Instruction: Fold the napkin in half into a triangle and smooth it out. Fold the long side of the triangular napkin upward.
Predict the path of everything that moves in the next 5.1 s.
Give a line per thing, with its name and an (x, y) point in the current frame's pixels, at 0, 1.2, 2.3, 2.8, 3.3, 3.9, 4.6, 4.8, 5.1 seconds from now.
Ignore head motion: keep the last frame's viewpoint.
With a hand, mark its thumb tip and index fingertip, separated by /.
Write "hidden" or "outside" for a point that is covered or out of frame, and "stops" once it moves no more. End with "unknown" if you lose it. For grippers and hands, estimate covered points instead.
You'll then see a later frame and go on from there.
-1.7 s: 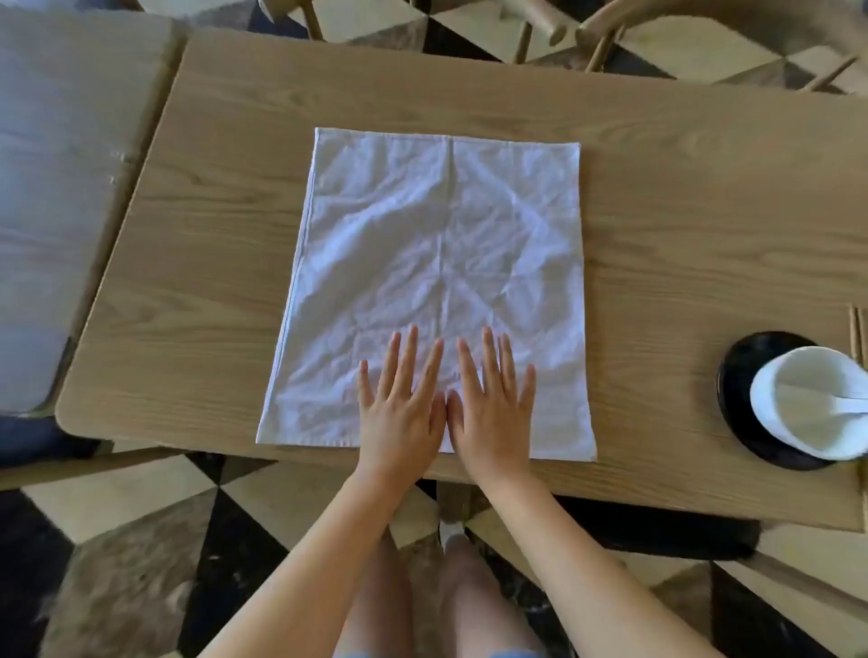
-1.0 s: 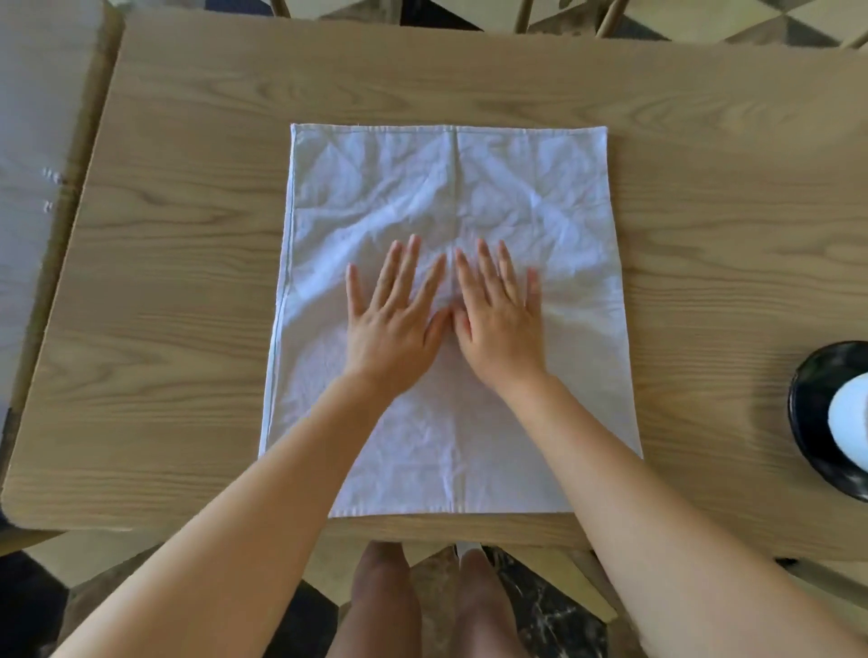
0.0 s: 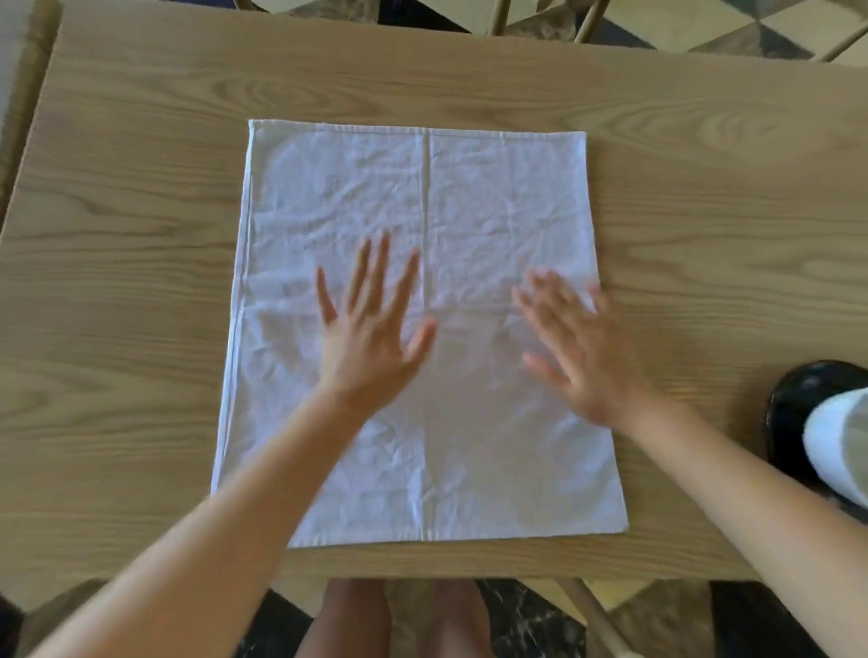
white cloth napkin: (423, 326) (420, 329) (358, 270) (356, 267) (368, 259) (366, 251) (369, 266) (368, 272) (375, 277)
left hand: (435, 318)/(416, 252) (507, 481)/(508, 456) (246, 442)/(245, 441) (223, 428)/(218, 436) (306, 396)/(288, 342) (346, 340)/(318, 277) (305, 192)/(273, 142) (343, 147)/(335, 86) (347, 157)/(336, 102)
right hand: (521, 345)/(518, 289) (562, 379)/(560, 381) (283, 168)/(290, 175) (277, 166)/(283, 154) (333, 368)/(315, 315) (464, 238)/(466, 179) (477, 213)/(476, 168) (505, 165)/(495, 112) (483, 167)/(488, 119)

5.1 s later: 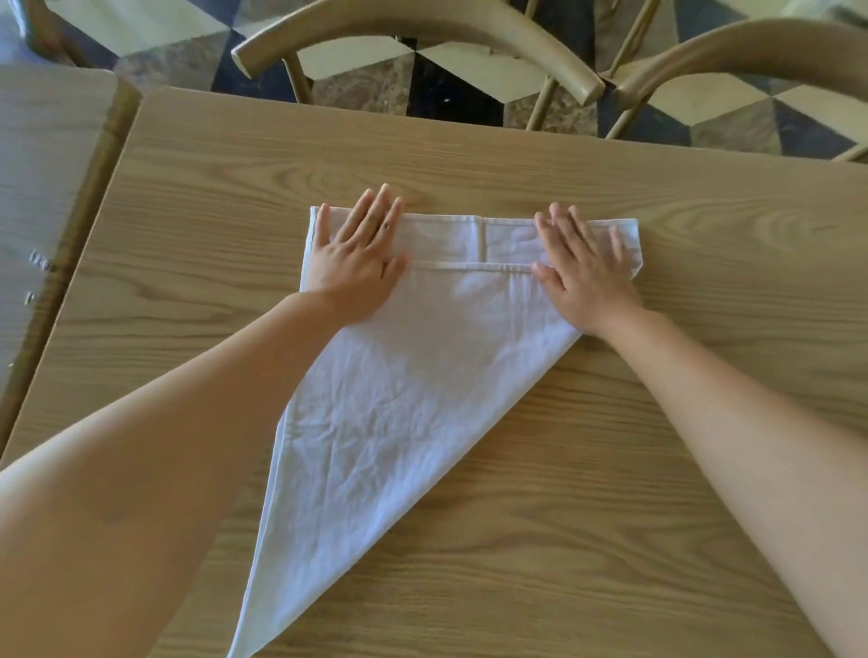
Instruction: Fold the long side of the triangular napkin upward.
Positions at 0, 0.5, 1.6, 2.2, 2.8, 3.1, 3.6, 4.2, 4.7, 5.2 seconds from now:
white cloth napkin: (418, 360) (418, 361) (417, 382) (418, 380) (415, 381) (427, 383) (410, 381) (443, 377) (445, 466) (455, 476)
left hand: (402, 248)/(394, 194) (397, 241)/(385, 208) (355, 284)/(371, 277) (353, 282)/(370, 273) (371, 277)/(372, 267) (509, 274)/(504, 215) (393, 274)/(372, 223) (453, 278)/(399, 220) (531, 399)/(517, 312) (610, 512)/(594, 438)
right hand: (536, 260)/(541, 213) (566, 237)/(554, 216) (653, 265)/(637, 266) (641, 263)/(646, 256) (682, 303)/(651, 257) (515, 260)/(511, 214) (598, 275)/(602, 231) (645, 338)/(657, 341) (693, 594)/(714, 603) (754, 647)/(728, 633)

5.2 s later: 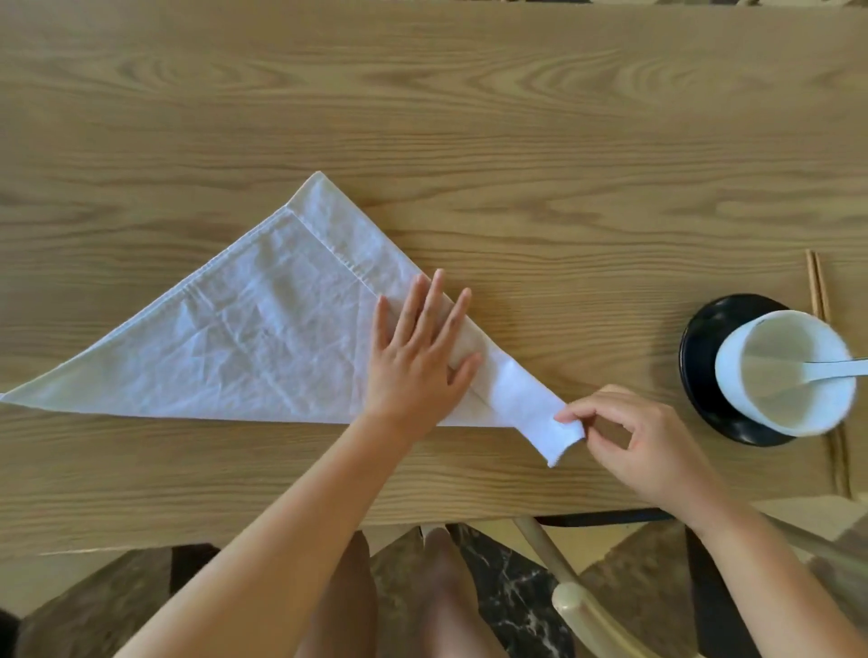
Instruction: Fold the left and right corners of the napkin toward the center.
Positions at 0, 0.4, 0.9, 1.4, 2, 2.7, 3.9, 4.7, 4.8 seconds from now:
white cloth napkin: (325, 332) (292, 331) (266, 318) (270, 319) (262, 322) (266, 321) (263, 306) (241, 287) (276, 290)
left hand: (474, 351)/(461, 292) (411, 322)/(404, 281) (360, 376)/(328, 314) (373, 379)/(354, 330) (381, 406)/(354, 350) (369, 312)/(360, 268) (18, 387)/(31, 387) (148, 274)/(167, 227) (216, 289)/(220, 233)
right hand: (583, 432)/(555, 419) (500, 354)/(494, 345) (344, 210)/(341, 209) (323, 179)/(335, 166) (328, 230)/(329, 167) (385, 288)/(372, 239) (189, 384)/(192, 338) (258, 207)/(244, 200) (286, 197)/(282, 204)

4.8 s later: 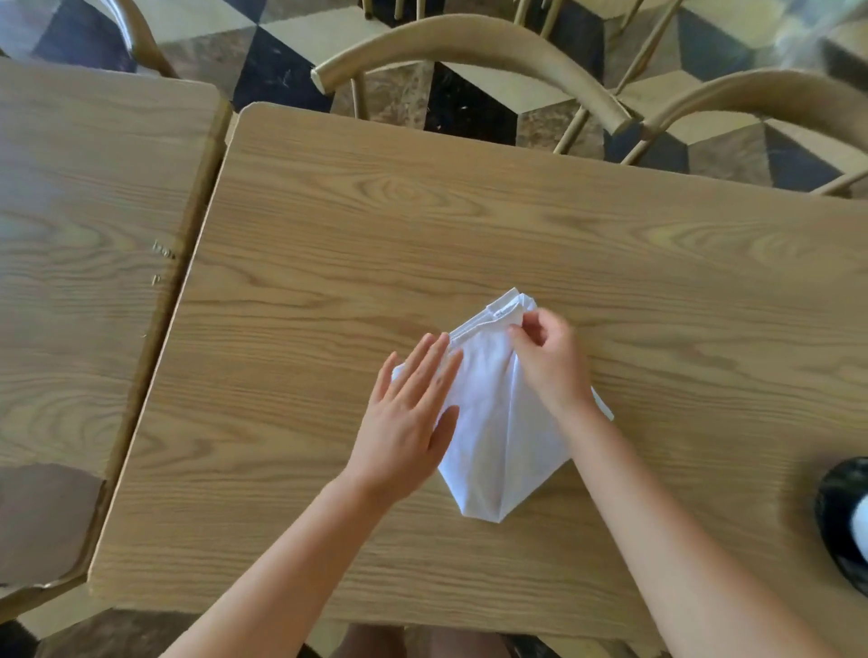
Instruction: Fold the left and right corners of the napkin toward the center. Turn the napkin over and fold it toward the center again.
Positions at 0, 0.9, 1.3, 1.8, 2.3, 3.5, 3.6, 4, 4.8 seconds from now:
white cloth napkin: (495, 404) (498, 404) (501, 400) (501, 403) (500, 403) (583, 325) (551, 372) (533, 369) (536, 418)
left hand: (449, 398)/(454, 348) (457, 402)/(447, 351) (496, 387)/(471, 346) (503, 509)/(485, 451) (475, 338)/(466, 304) (513, 359)/(532, 341) (490, 428)/(511, 411) (543, 435)/(533, 361) (514, 514)/(519, 447)
right hand: (508, 325)/(506, 332) (495, 340)/(485, 295) (499, 338)/(485, 294) (495, 341)/(483, 294) (553, 348)/(557, 335) (641, 351)/(641, 347) (607, 440)/(599, 423) (545, 412)/(551, 354) (572, 505)/(557, 463)

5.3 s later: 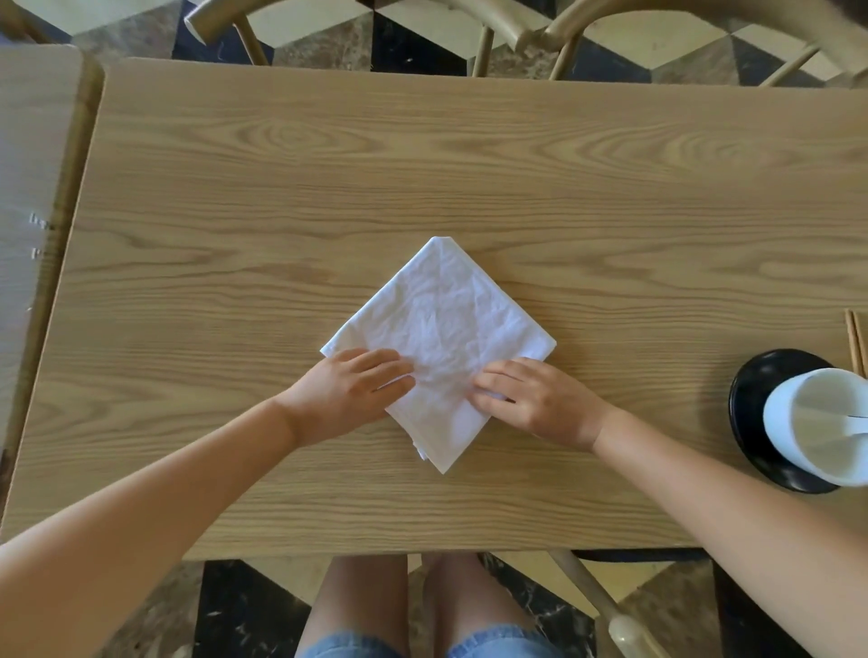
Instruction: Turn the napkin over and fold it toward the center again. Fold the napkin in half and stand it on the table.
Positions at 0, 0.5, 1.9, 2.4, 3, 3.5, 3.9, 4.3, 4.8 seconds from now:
white cloth napkin: (439, 349) (441, 358) (442, 324) (441, 324) (444, 329) (441, 331) (412, 323) (396, 346) (390, 340)
left hand: (394, 394)/(405, 380) (391, 398)/(395, 398) (427, 325)/(438, 278) (421, 334)/(419, 286) (428, 356)/(417, 304) (475, 346)/(465, 291) (427, 315)/(443, 310) (365, 366)/(375, 347) (324, 346)/(328, 338)
right hand: (491, 384)/(473, 387) (491, 394)/(485, 400) (465, 325)/(468, 281) (460, 335)/(462, 294) (494, 350)/(512, 306) (506, 358)/(517, 340) (508, 330)/(463, 336) (451, 301)/(398, 283) (410, 284)/(430, 293)

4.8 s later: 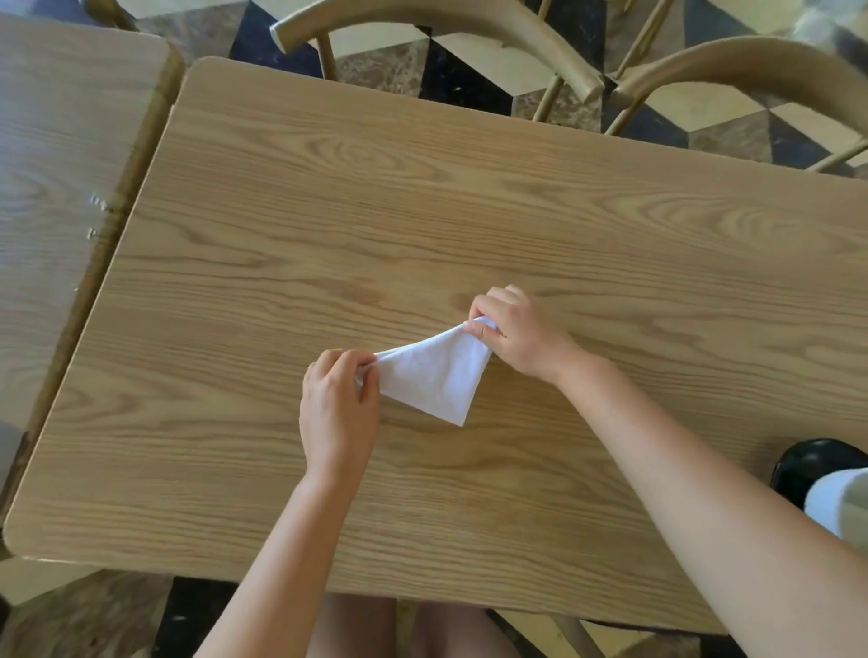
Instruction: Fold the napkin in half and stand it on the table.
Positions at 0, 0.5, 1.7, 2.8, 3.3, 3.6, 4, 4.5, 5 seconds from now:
white cloth napkin: (434, 373) (440, 370) (442, 378) (492, 395) (569, 498) (763, 650) outside outside outside
left hand: (367, 370)/(373, 362) (372, 343)/(380, 339) (421, 376)/(408, 332) (480, 410)/(476, 392) (531, 518)/(539, 487) outside/(720, 617) outside outside outside
right hand: (463, 320)/(478, 329) (488, 328)/(495, 339) (466, 379)/(468, 329) (529, 406)/(523, 404) (622, 520)/(620, 505) outside/(822, 656) outside outside outside

